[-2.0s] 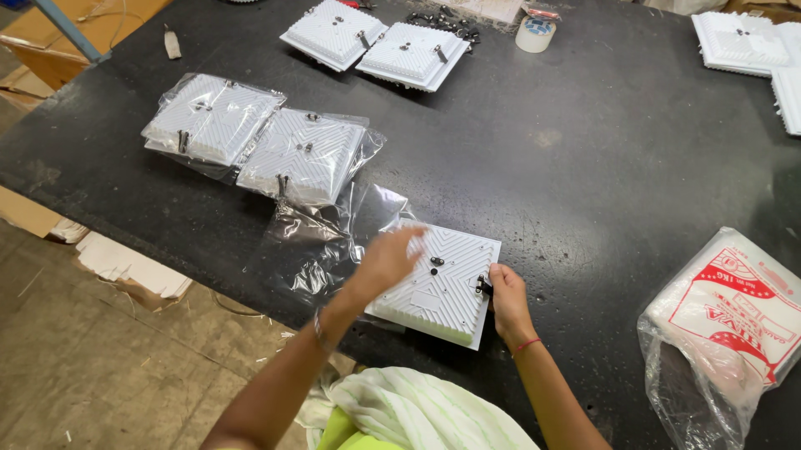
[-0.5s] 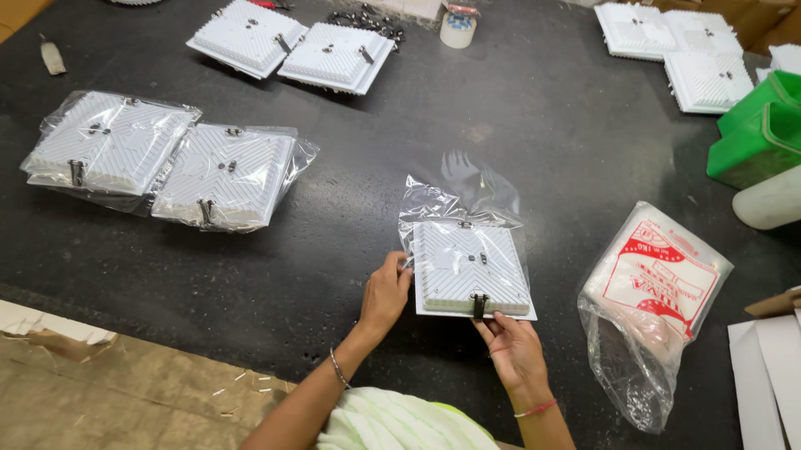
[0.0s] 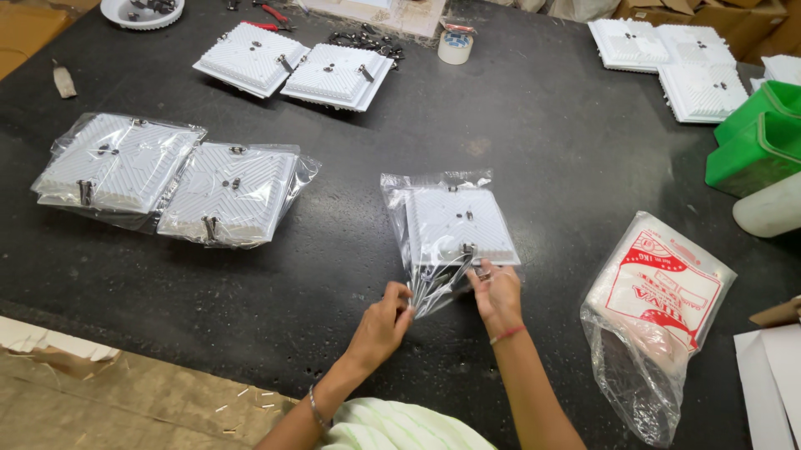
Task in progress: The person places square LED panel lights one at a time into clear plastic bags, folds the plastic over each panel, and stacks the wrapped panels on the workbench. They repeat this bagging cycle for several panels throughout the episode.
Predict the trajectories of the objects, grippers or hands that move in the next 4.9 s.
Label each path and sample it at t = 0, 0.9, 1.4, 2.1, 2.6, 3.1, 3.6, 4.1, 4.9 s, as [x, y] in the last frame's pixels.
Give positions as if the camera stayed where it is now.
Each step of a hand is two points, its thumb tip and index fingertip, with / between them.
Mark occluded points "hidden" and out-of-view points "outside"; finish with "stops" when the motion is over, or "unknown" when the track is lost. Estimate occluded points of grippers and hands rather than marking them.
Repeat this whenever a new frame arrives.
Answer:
white square LED panel: [461, 226] [452, 215] [446, 266] [446, 371] [450, 381] [447, 383] [447, 378] [450, 377] [462, 373]
clear plastic bag: [441, 238] [440, 242] [455, 251] [437, 355] [442, 368] [442, 369] [442, 367] [445, 369] [453, 370]
left hand: [410, 308]/[403, 293] [430, 260]/[452, 247] [411, 246]/[420, 242] [426, 295]/[418, 287] [452, 327]/[456, 308] [454, 328]/[458, 297] [450, 325]/[455, 305] [447, 317]/[461, 312] [456, 338]/[453, 319]
right hand: [488, 262]/[491, 245] [482, 240]/[488, 225] [613, 263]/[610, 241] [468, 331]/[451, 319] [468, 324]/[461, 330] [473, 322]/[461, 323] [505, 316]/[464, 316] [464, 325]/[454, 317] [483, 342]/[464, 329]

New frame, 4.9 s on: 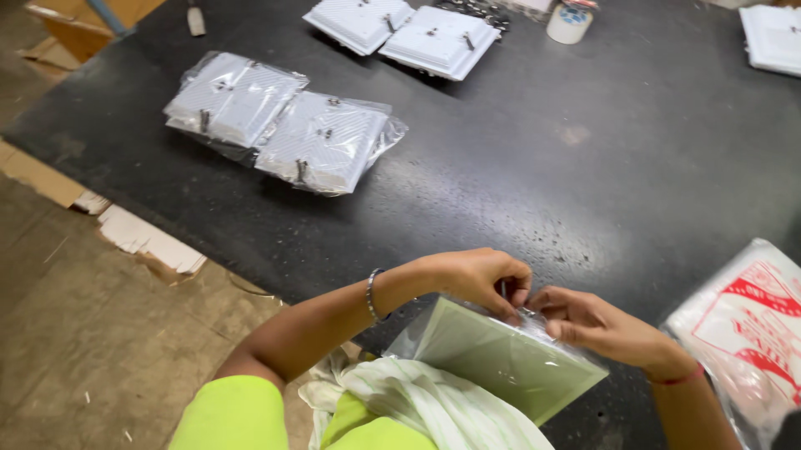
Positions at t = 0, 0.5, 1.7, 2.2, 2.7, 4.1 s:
white square LED panel: [507, 360] [477, 273] [258, 106] stops
clear plastic bag: [498, 355] [473, 268] [258, 108] stops
white square LED panel: hidden hidden [415, 70] [414, 74] [428, 94] [482, 236]
white square LED panel: [439, 40] [439, 40] [439, 40] [430, 41] [445, 62] [652, 205]
left hand: [511, 324]/[510, 304] [375, 227]/[387, 214] [266, 197]/[256, 183] unknown
right hand: [540, 333]/[520, 317] [527, 245]/[523, 239] [452, 73]/[461, 81] [456, 54]/[473, 61] [470, 80]/[480, 77] [670, 278]/[663, 276]

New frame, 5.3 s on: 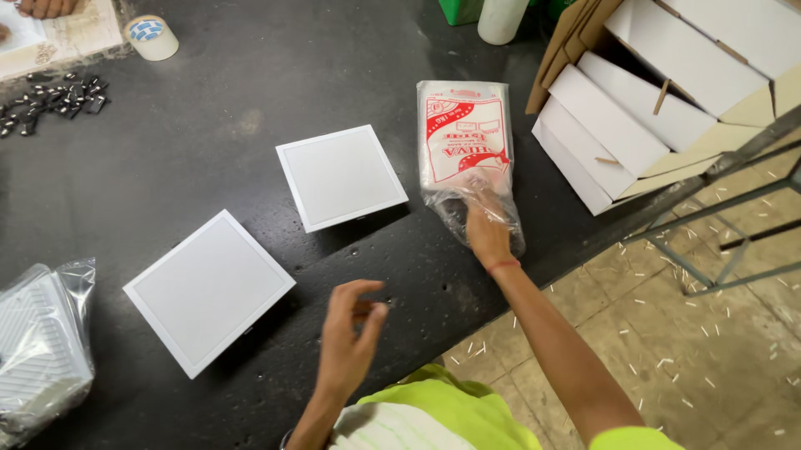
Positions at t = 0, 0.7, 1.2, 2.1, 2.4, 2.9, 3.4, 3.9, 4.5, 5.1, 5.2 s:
clear plastic bag: hidden hidden hidden hidden [516, 209] [532, 238] [640, 287] [607, 276] [343, 328] [225, 379] [222, 389]
left hand: [379, 307]/[375, 287] [477, 218]/[480, 188] [476, 211]/[480, 185] [490, 210]/[489, 192] [495, 199]/[491, 189] [486, 178]/[489, 171] [492, 188]/[487, 166] [528, 195]/[513, 170] [263, 331]/[208, 296] [67, 374]/[60, 369] [55, 391]/[47, 389]
right hand: [470, 204]/[462, 189] [485, 191]/[481, 180] [482, 212]/[484, 203] [488, 224]/[489, 228] [498, 242]/[502, 238] [546, 292]/[552, 285] [784, 300]/[786, 295] [558, 176]/[558, 172] [368, 214]/[357, 204] [240, 247]/[229, 239] [229, 247]/[221, 243]

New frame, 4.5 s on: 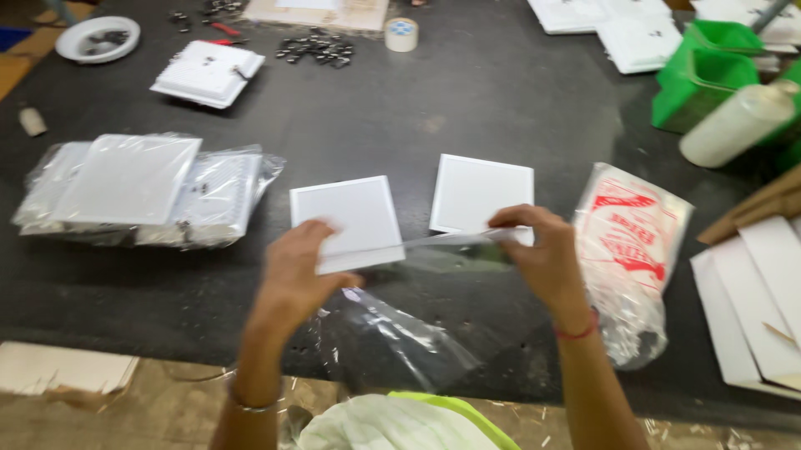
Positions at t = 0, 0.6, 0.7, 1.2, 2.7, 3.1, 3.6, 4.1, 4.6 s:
white square LED panel: [348, 222] [348, 222] [348, 222] [348, 222] [350, 223] [351, 204] [420, 221] [463, 285] [426, 251]
clear plastic bag: [419, 312] [320, 290] [314, 295] [270, 304] [208, 289] [189, 291] [243, 297] [272, 309] [256, 307]
left hand: [361, 275]/[344, 225] [244, 218]/[242, 213] [232, 224]/[228, 221] [166, 248]/[184, 262] [242, 292]/[247, 262] [248, 292]/[246, 265] [328, 327]/[305, 262] [349, 298]/[358, 263] [343, 299]/[346, 296]
right hand: [494, 236]/[490, 223] [385, 204]/[382, 194] [378, 200]/[375, 193] [338, 203]/[330, 210] [350, 272]/[338, 239] [346, 222]/[336, 206] [459, 178]/[447, 184] [508, 246]/[495, 244] [483, 229]/[473, 229]

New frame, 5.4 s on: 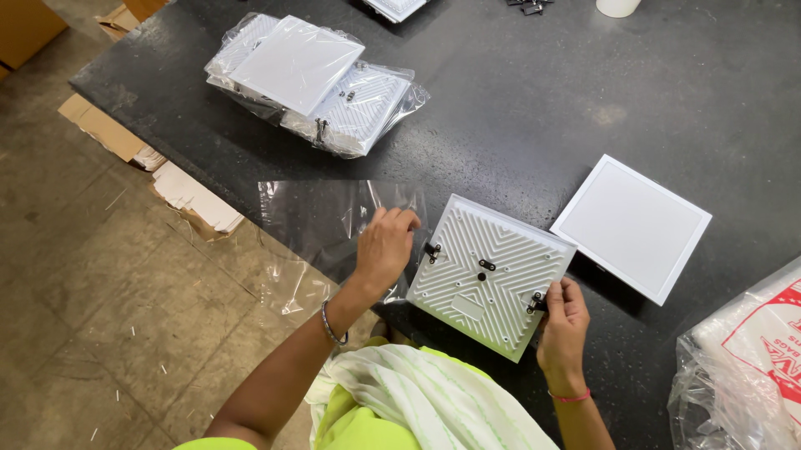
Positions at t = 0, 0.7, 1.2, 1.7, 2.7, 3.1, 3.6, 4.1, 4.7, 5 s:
white square LED panel: [491, 276] [488, 272] [477, 281] [494, 292] [498, 246] [490, 193] [476, 182] [465, 175] [453, 287] [444, 295]
clear plastic bag: [332, 244] [331, 234] [351, 219] [461, 224] [481, 205] [472, 207] [463, 210] [463, 193] [462, 262] [451, 267]
left hand: [410, 237]/[415, 226] [417, 200]/[424, 194] [457, 203]/[463, 204] [538, 276]/[544, 276] [435, 243]/[430, 243] [427, 286]/[427, 282] [382, 234]/[392, 194] [440, 203]/[455, 181] [428, 231]/[428, 228] [433, 210]/[427, 206]
right hand: [556, 284]/[545, 275] [555, 282]/[544, 270] [545, 278]/[533, 270] [542, 325]/[537, 308] [529, 287]/[530, 266] [515, 227]/[518, 210] [502, 215]/[508, 199] [569, 208]/[582, 192] [524, 255]/[506, 255] [492, 245]/[472, 246]

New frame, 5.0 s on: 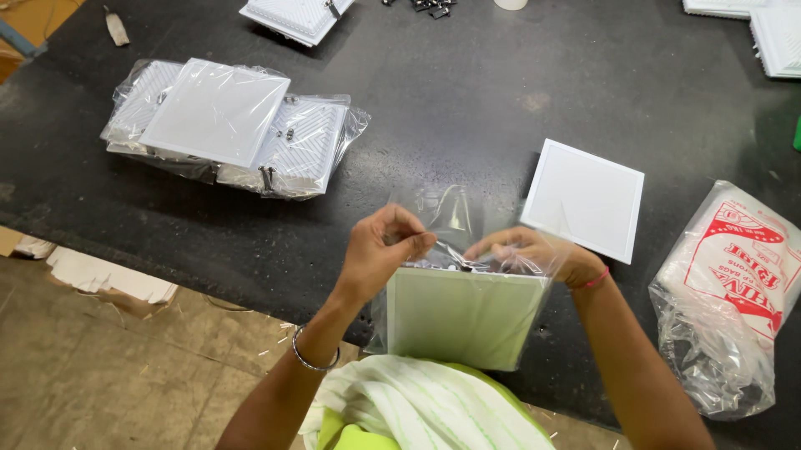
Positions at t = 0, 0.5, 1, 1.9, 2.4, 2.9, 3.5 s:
white square LED panel: [463, 318] [471, 328] [471, 332] [479, 330] stops
clear plastic bag: [461, 288] [471, 310] [472, 314] [480, 313] [477, 315] [473, 321] [476, 325]
left hand: [430, 238]/[421, 235] [462, 239]/[458, 231] [468, 282]/[478, 270] [480, 275]/[476, 266] [492, 284]/[492, 272] [517, 267]/[527, 266] [465, 286]/[482, 280]
right hand: [494, 256]/[468, 258] [482, 286]/[474, 276] [489, 266]/[476, 277] [488, 262]/[478, 259] [489, 266]/[473, 270] [501, 271]/[489, 269] [490, 265]/[483, 274]

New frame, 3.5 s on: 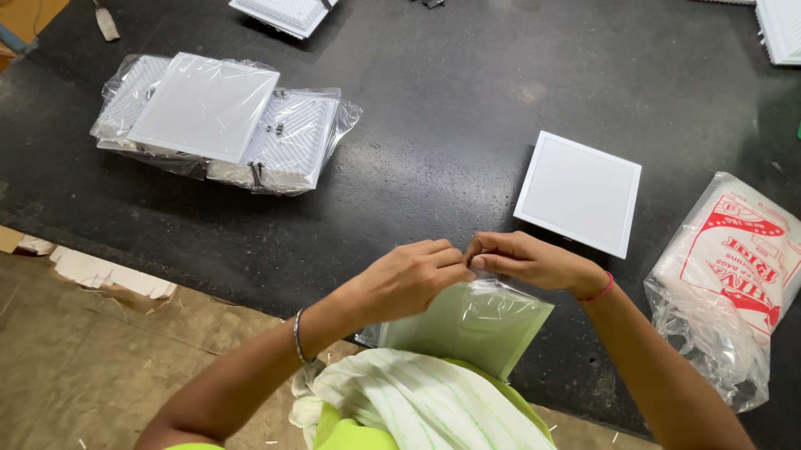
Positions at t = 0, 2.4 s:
right hand: [475, 260]/[470, 269] [641, 375]/[655, 361]

